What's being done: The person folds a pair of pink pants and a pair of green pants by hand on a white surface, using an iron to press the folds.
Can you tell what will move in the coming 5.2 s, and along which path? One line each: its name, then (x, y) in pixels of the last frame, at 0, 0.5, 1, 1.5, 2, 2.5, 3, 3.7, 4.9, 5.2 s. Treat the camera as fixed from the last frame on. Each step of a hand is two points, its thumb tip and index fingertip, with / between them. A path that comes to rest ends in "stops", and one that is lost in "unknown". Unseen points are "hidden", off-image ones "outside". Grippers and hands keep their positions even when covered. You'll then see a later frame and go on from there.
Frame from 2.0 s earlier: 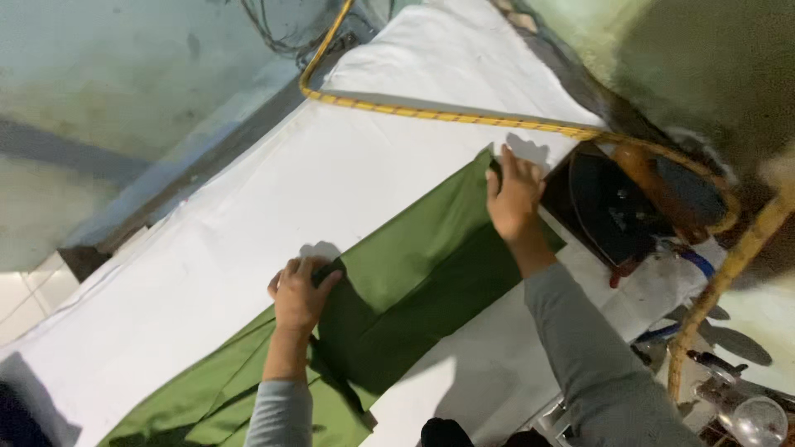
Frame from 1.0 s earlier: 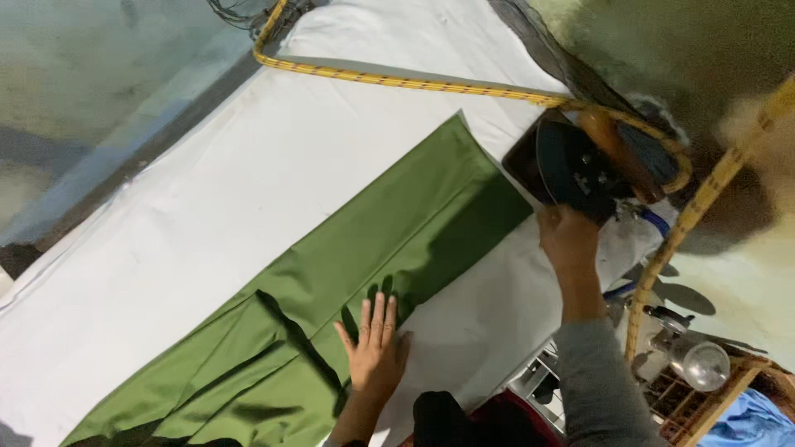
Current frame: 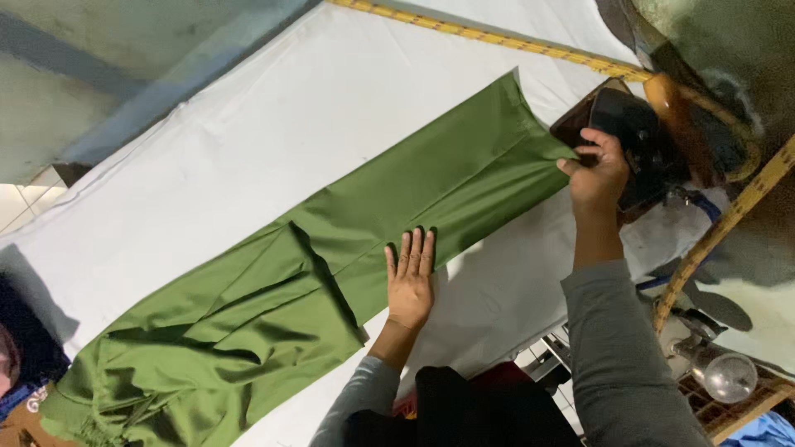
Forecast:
green pants: (317, 273) (315, 273) (303, 287) (302, 286) (307, 287) (300, 288) (304, 297) (285, 303) (289, 303) (276, 313)
left hand: (432, 276)/(431, 242) (466, 292)/(456, 248) (326, 231)/(320, 207) (256, 259)/(253, 249) (232, 251)/(242, 240) (206, 265)/(205, 262) (128, 361)/(132, 348) (97, 409)/(115, 385) (109, 337)/(97, 336) (110, 342)/(114, 331)
right hand: (560, 169)/(586, 141) (484, 162)/(483, 136) (473, 143)/(479, 98) (470, 137)/(484, 89) (515, 86)/(514, 83) (455, 142)/(486, 104) (381, 210)/(395, 175) (386, 208)/(390, 177) (380, 212)/(385, 180) (392, 214)/(392, 184)

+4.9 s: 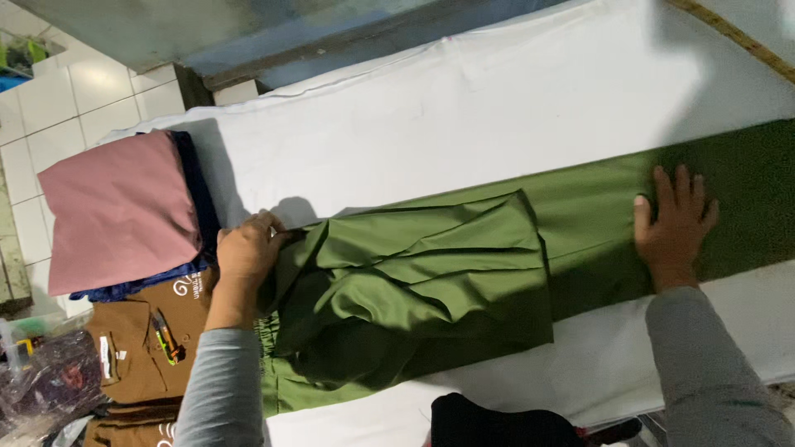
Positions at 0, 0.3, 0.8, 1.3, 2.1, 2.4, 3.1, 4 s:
green pants: (509, 267) (513, 271) (514, 265) (536, 261) (544, 264) (524, 267) (520, 269) (531, 269)
left hand: (291, 239)/(280, 236) (348, 243)/(353, 234) (521, 315)/(531, 275) (615, 327)/(618, 300) (646, 329)/(636, 278) (639, 346)/(642, 297) (360, 324)/(314, 360) (411, 422)/(421, 430)
right hand: (640, 205)/(660, 175) (645, 211)/(667, 180) (640, 206)/(668, 174) outside/(793, 264) (760, 204)/(769, 174) (756, 177)/(778, 133) unknown

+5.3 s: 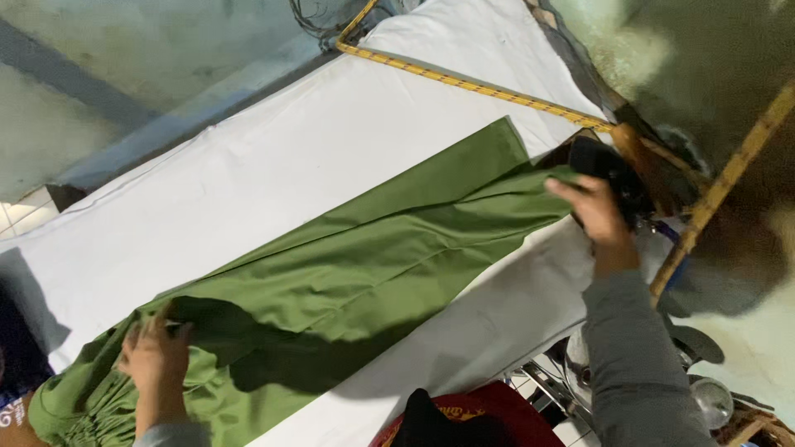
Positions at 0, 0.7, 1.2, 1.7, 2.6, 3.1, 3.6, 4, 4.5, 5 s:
green pants: (329, 292) (321, 299) (344, 286) (315, 297) (306, 290) (316, 282) (331, 278) (350, 280) (336, 270) (398, 261)
left hand: (189, 332)/(169, 315) (81, 422)/outside (91, 416)/(65, 436) (93, 398)/(87, 423) unknown
right hand: (552, 186)/(556, 184) (536, 197)/(556, 196) unknown

